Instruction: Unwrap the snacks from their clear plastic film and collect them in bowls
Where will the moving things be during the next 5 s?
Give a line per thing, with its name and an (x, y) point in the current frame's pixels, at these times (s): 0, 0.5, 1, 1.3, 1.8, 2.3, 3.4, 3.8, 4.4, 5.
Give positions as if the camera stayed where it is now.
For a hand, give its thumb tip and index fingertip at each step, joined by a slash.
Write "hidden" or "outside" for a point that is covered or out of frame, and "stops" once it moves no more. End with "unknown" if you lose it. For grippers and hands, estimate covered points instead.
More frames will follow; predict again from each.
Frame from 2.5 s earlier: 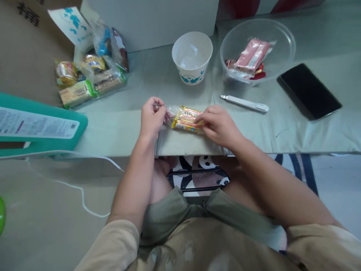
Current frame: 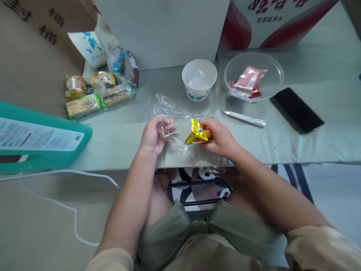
bunch of gold and orange snack bars: (200, 133) (223, 106) (249, 76) (244, 78) (250, 78) (251, 78) (254, 79) stops
clear plastic film: (183, 135) (202, 136) (203, 135) (204, 135) (204, 132) (205, 132) (190, 128) (191, 134) (189, 134) (189, 129)
left hand: (165, 118)/(161, 121) (173, 114)/(171, 116) (176, 114)/(174, 116) (177, 114)/(176, 117) (179, 114)/(178, 116) (181, 112)/(178, 116) (169, 117)/(166, 111) (171, 156)/(177, 143) (155, 132)/(154, 138) (154, 114)/(151, 127)

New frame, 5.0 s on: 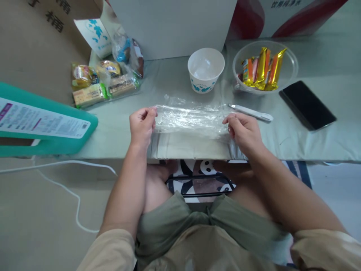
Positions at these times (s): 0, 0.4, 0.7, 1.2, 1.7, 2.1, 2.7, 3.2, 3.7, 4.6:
clear plastic film: (192, 120) (193, 122) (199, 122) (198, 122) (193, 142) (208, 123) (205, 120) (203, 125) (206, 118) (201, 123)
left hand: (157, 104)/(155, 117) (160, 105)/(159, 118) (168, 111)/(164, 116) (174, 111)/(171, 101) (182, 130)/(175, 118) (201, 115)/(200, 121) (189, 119)/(190, 120) (186, 108)/(187, 118) (195, 120)/(190, 106) (186, 120)/(182, 117)
right hand: (225, 115)/(222, 126) (226, 117)/(226, 119) (235, 110)/(233, 115) (224, 117)/(227, 103) (196, 142)/(197, 140) (207, 116)/(210, 118) (213, 120)/(208, 118) (223, 114)/(220, 99) (214, 115)/(219, 98) (221, 111)/(219, 123)

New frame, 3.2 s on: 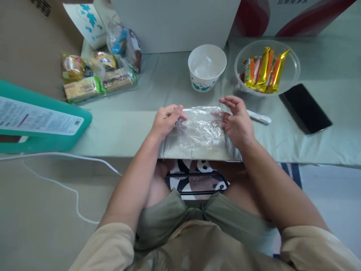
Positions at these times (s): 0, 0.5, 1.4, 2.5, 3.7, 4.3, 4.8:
clear plastic film: (201, 126) (206, 120) (200, 125) (181, 99) hidden hidden hidden
green-edged cracker pack: (119, 80) (119, 80) (119, 80) (119, 80) (123, 77) (155, 99) (192, 106)
clear plastic film: (119, 78) (119, 78) (119, 78) (119, 78) (125, 75) (157, 94) (191, 101)
left hand: (186, 108)/(185, 118) (195, 121)/(189, 106) (184, 120)/(181, 117) (179, 100)/(171, 105) (147, 82)/(131, 72) (158, 109)/(162, 99) (192, 117)/(180, 91)
right hand: (222, 116)/(220, 100) (213, 117)/(219, 99) (221, 114)/(218, 126) (217, 111)/(211, 117) (188, 123)/(187, 126) (175, 115)/(177, 106) (197, 111)/(203, 112)

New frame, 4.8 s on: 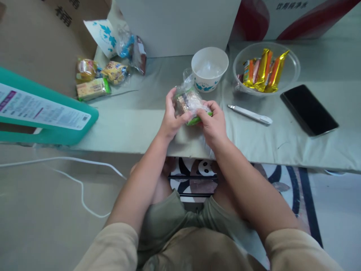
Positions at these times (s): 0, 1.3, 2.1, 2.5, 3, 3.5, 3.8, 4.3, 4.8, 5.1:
white utility knife: (251, 114) (236, 113) (206, 115) (207, 109) (214, 103) (201, 117) (196, 120) (234, 112) stops
green-edged cracker pack: (191, 105) (180, 101) (195, 109) (193, 108) (195, 105) (194, 99) (181, 94) (186, 113) (195, 118) (193, 119)
clear plastic film: (190, 100) (179, 96) (194, 105) (192, 105) (195, 103) (195, 98) (181, 91) (182, 108) (189, 115) (186, 114)
left hand: (191, 115)/(179, 91) (186, 99)/(172, 81) (197, 105)/(196, 104) (192, 109)/(193, 106) (194, 110)/(194, 107) (196, 107)/(193, 106) (182, 93)/(178, 96) (180, 101)/(171, 95) (170, 101)/(162, 105) (160, 102)/(153, 102)
right hand: (194, 109)/(201, 110) (232, 115)/(233, 114) (199, 119)/(193, 114) (195, 118)/(199, 110) (206, 103)/(203, 110) (197, 108)/(196, 122) (193, 119)/(193, 130) (225, 111)/(229, 106) (217, 114)/(215, 114) (217, 110)/(212, 109)

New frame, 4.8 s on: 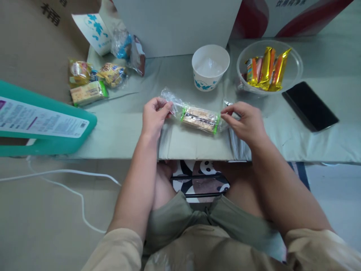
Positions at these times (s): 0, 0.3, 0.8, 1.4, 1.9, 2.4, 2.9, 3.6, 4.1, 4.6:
green-edged cracker pack: (200, 119) (198, 119) (198, 121) (199, 120) (194, 118) (193, 119) (195, 111) (283, 52) (266, 59) (264, 68)
clear plastic film: (195, 116) (191, 115) (196, 117) (192, 122) (194, 128) (192, 129) (183, 115) (202, 127) stops
left hand: (174, 102)/(166, 106) (163, 104)/(157, 104) (187, 120)/(190, 119) (178, 115)/(174, 133) (178, 124)/(177, 133) (178, 114)/(177, 118) (161, 105)/(161, 110) (166, 105)/(163, 106) (171, 102)/(169, 105) (173, 104)/(171, 106)
right hand: (222, 114)/(220, 114) (224, 110)/(218, 109) (207, 122)/(209, 124) (186, 159)/(185, 160) (202, 121)/(196, 116) (195, 113)/(191, 88) (190, 125)/(192, 101) (265, 64)/(280, 37) (260, 46)/(254, 56) (250, 54)/(267, 32)

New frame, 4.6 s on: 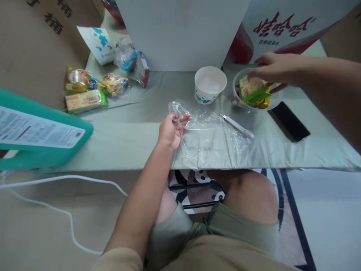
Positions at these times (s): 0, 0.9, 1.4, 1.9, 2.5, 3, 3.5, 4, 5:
clear plastic film: (204, 135) (204, 136) (192, 136) (184, 138) (189, 147) (187, 135) (194, 139) (201, 142) (194, 144)
left hand: (178, 116)/(177, 118) (179, 115)/(178, 117) (180, 120)/(177, 118) (160, 124)/(162, 123) (165, 122)/(165, 122) (162, 120)/(162, 122) (164, 125)/(160, 125) (156, 116)/(163, 132) (168, 133)/(164, 123)
right hand: (243, 78)/(255, 63) (238, 80)/(248, 69) (206, 141)/(198, 134) (209, 131)/(214, 115) (206, 129)/(204, 137) (215, 129)/(216, 126) (226, 128)/(230, 128) (238, 122)/(234, 119) (217, 137)/(219, 136)

